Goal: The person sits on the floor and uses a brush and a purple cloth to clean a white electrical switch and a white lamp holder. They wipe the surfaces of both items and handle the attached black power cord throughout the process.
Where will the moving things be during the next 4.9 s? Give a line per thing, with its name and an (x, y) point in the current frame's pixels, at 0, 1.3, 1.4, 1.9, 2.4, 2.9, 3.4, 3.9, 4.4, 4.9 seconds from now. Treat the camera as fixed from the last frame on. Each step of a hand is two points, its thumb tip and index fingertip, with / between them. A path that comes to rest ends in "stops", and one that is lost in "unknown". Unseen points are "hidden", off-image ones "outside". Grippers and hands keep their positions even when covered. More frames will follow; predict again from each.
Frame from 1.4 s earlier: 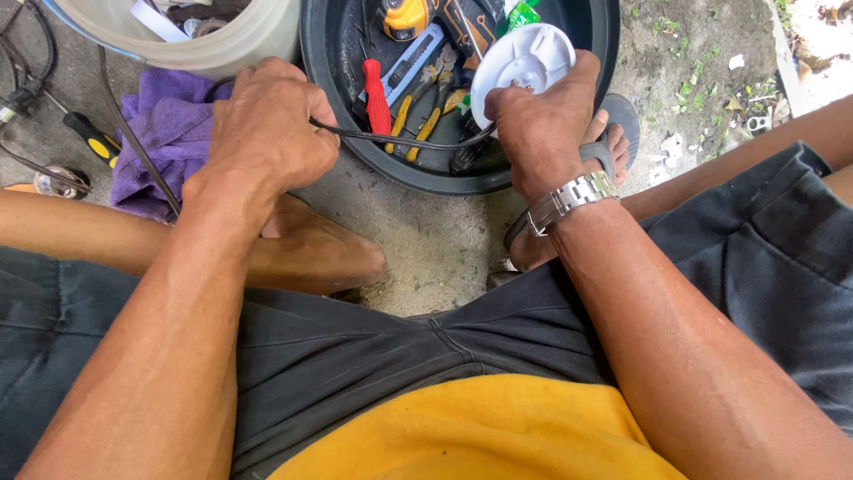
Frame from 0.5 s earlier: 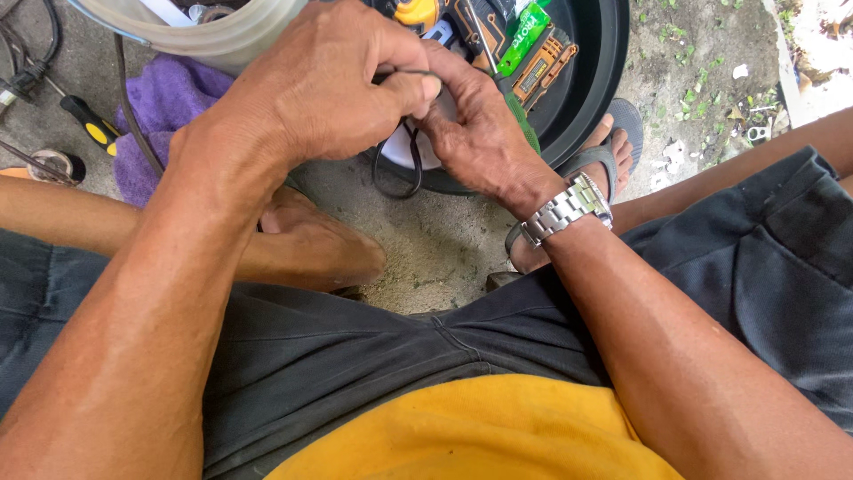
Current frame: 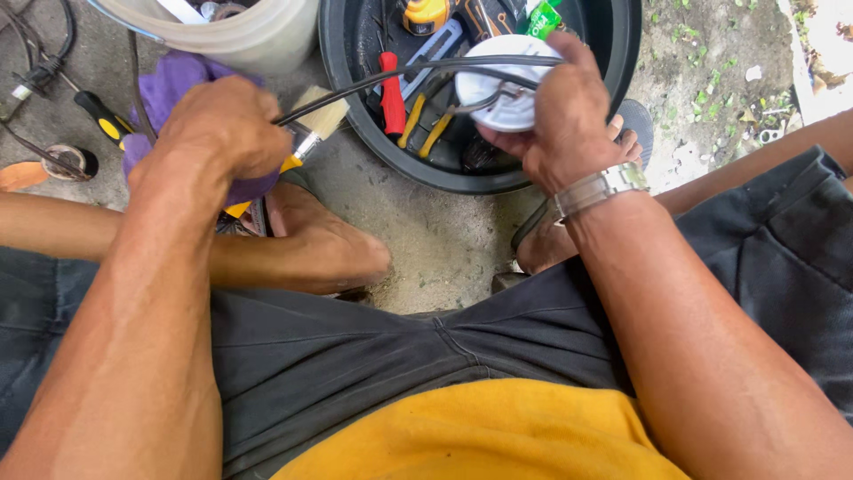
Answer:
white round lamp holder: (504, 83) (398, 170) (427, 140) (518, 72) (454, 92) (467, 79) (452, 112) (369, 148) (440, 44) (513, 33)
black power cord with plug: (407, 69) (464, 121) (430, 136) (472, 109) (436, 53) (451, 109) (448, 101) (449, 102) (486, 61) (556, 55)
left hand: (273, 139)/(272, 117) (429, 56)/(428, 64) (417, 42)/(422, 84) (326, 167)/(317, 150) (342, 117)/(327, 118) (333, 147)/(322, 125) (314, 61)/(307, 72) outside/(418, 11) (270, 162)/(249, 105) (276, 129)/(266, 119)
right hand: (561, 76)/(549, 31) (424, 122)/(399, 147) (470, 85)/(440, 123) (571, 62)/(547, 65) (525, 17)/(451, 74) (526, 57)/(481, 77) (465, 87)/(459, 102) (382, 113)/(378, 114) (517, 14)/(465, 36) (581, 1)/(534, 28)

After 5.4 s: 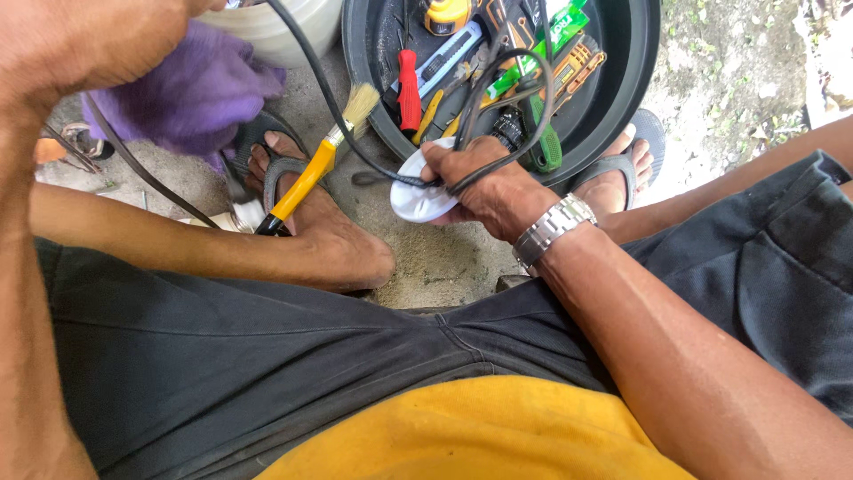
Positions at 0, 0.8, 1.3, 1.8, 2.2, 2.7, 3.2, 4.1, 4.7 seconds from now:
white round lamp holder: (424, 187) (425, 165) (398, 161) (463, 132) (460, 157) (456, 157) (460, 132) (504, 132) (504, 132)
black power cord with plug: (460, 149) (457, 117) (435, 102) (485, 76) (491, 84) (490, 83) (496, 76) (359, 159) (375, 145)
white plug adapter: hidden hidden hidden hidden (247, 84) (252, 96) (211, 150) (387, 189) (417, 142)
left hand: (215, 22)/(214, 30) (351, 64)/(343, 69) (415, 72)/(397, 93) (251, 115)/(234, 101) (236, 1)/(248, 20) outside/(254, 9) (263, 58)/(271, 86) (347, 132)/(353, 138) (340, 119)/(348, 131)
right hand: (427, 147)/(427, 181) (419, 133)/(405, 113) (412, 105)/(402, 124) (485, 72)/(473, 101) (470, 86)/(458, 116) (464, 99)/(455, 120) (483, 84)/(481, 79) (581, 3)/(572, 19) (392, 139)/(398, 149)

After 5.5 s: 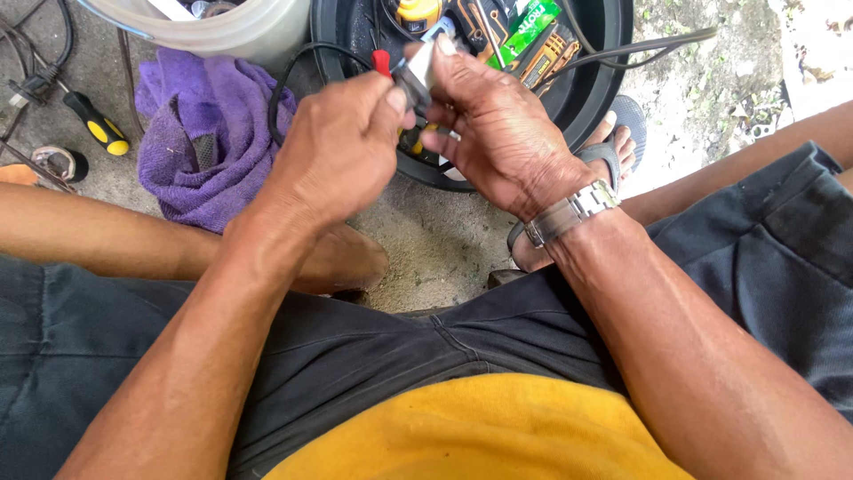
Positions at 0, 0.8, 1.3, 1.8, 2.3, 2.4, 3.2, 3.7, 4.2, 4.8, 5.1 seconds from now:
black power cord with plug: (408, 88) (406, 85) (432, 125) (423, 117) (414, 114) (415, 117) (387, 98) (353, 45) (364, 43) (456, 35) (432, 11)
white plug adapter: (424, 61) (457, 50) (455, 69) (444, 73) (451, 84) (450, 86) (433, 97) hidden hidden hidden hidden
purple cloth: (211, 136) (211, 136) (211, 136) (211, 136) (211, 136) (211, 136) (211, 136) (211, 136) (211, 136) (211, 136) (239, 141)
left hand: (399, 88)/(396, 107) (409, 112)/(416, 126) (438, 153)/(404, 138) (434, 147)/(394, 136) (429, 138)/(391, 129) (428, 142)/(394, 132) (411, 118)/(395, 82) (382, 52)/(366, 20) (320, 28)/(317, 52) (228, 7)/(248, 49) (303, 126)/(279, 114)
right hand: (442, 51)/(420, 65) (479, 42)/(457, 44) (453, 60)/(438, 66) (449, 72)/(436, 83) (453, 67)/(442, 82) (448, 67)/(434, 83) (456, 60)/(437, 67) (386, 81)/(366, 126) (401, 42)/(390, 102) (462, 3)/(450, 53) (456, 8)/(455, 63)

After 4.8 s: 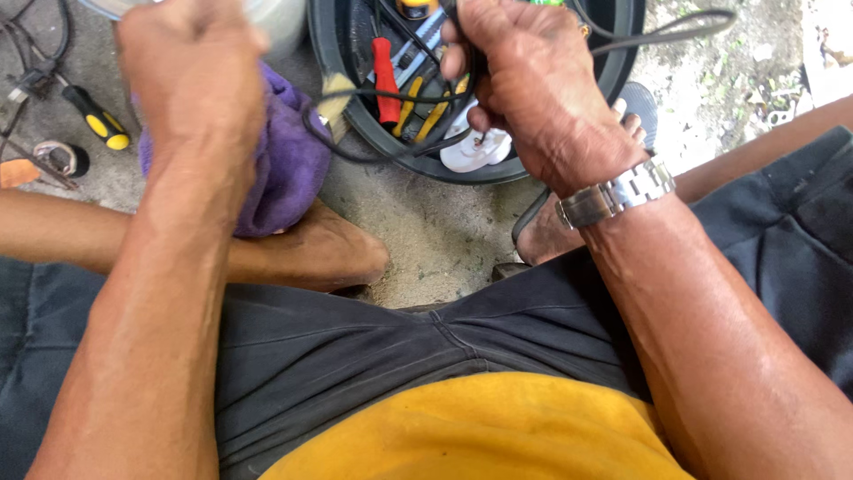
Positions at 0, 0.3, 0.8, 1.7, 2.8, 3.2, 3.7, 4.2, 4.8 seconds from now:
black power cord with plug: (460, 33) (436, 10) (436, 17) (387, 71) (385, 54) (387, 46) (388, 56) (394, 72) (388, 68)
purple cloth: (280, 153) (243, 143) (283, 135) (348, 153) (345, 137) (356, 142) (359, 154) stops
left hand: (232, 8)/(252, 50) (307, 126)/(284, 115) (251, 66)/(254, 69) (355, 69)/(349, 32) (321, 23)/(335, 10) (329, 39)/(349, 8) (346, 52)/(356, 51) (355, 61)/(353, 84) (357, 60)/(356, 85)
right hand: (466, 1)/(454, 52) (460, 7)/(459, 62) (443, 34)/(427, 68) (389, 86)/(403, 130) (402, 56)/(385, 103) (408, 48)/(396, 96) (401, 63)/(393, 108) (399, 80)/(423, 132) (396, 76)/(399, 129)

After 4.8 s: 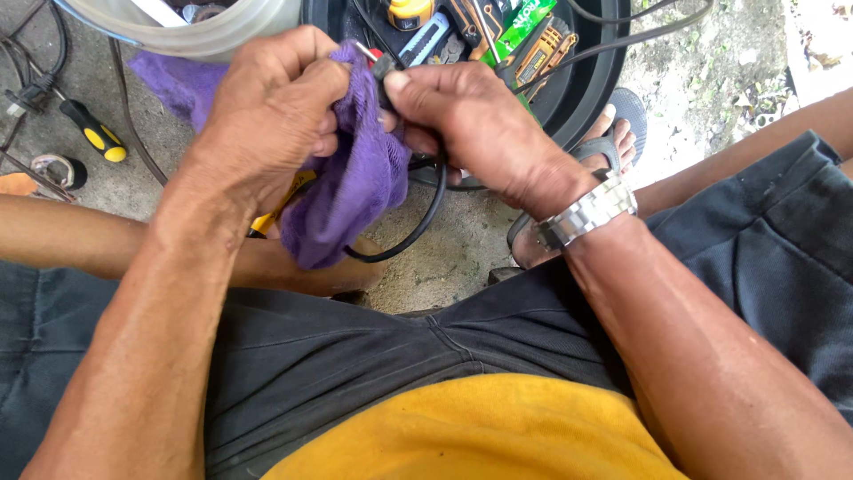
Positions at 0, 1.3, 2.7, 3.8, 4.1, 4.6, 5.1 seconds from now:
black power cord with plug: (384, 72) (388, 40) (389, 92) (385, 111) (387, 111) (381, 122) (382, 129)
white plug adapter: hidden (454, 75) (428, 121) (421, 122) (420, 125) (419, 129) (418, 133)
purple cloth: (349, 163) (347, 138) (336, 139) (352, 165) (357, 170) (355, 169) (358, 176)
left hand: (353, 64)/(351, 89) (326, 21)/(344, 9) (317, 53)/(327, 47) (356, 102)/(339, 116) (352, 89)/(335, 108) (350, 113)/(342, 128) (350, 130)/(345, 128)
right hand: (391, 80)/(395, 133) (384, 71)/(406, 83) (373, 112)/(397, 116) (385, 142)/(409, 124) (385, 135)/(411, 118) (382, 150)/(399, 130) (380, 158)/(409, 144)

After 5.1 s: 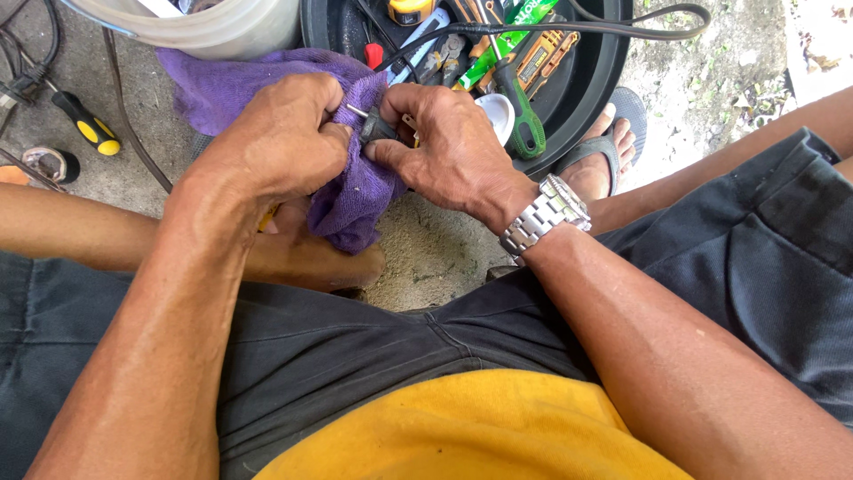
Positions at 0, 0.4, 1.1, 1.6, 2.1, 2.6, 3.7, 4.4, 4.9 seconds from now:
black power cord with plug: (376, 127) (387, 117) (381, 94) (386, 108) (382, 79) (392, 98) (360, 102) (376, 77) (364, 119)
white plug adapter: (412, 131) (423, 123) (417, 108) (420, 119) (426, 100) hidden (405, 128) (424, 106) hidden
purple cloth: (352, 173) (354, 171) (356, 159) (362, 173) (342, 141) (357, 154) (334, 141) (343, 154) (344, 169)
left hand: (344, 127)/(339, 125) (360, 118)/(346, 114) (343, 84)/(342, 80) (351, 109)/(338, 107) (320, 51)/(332, 61) (366, 92)/(366, 102) (293, 31)/(308, 35) (342, 72)/(357, 68) (335, 115)/(323, 107)
right hand: (374, 155)/(403, 142) (381, 151)/(405, 133) (376, 122)/(388, 114) (381, 137)/(398, 127) (373, 99)/(398, 118) (377, 115)/(383, 137) (354, 125)/(374, 131) (383, 86)/(379, 123) (370, 125)/(386, 142)

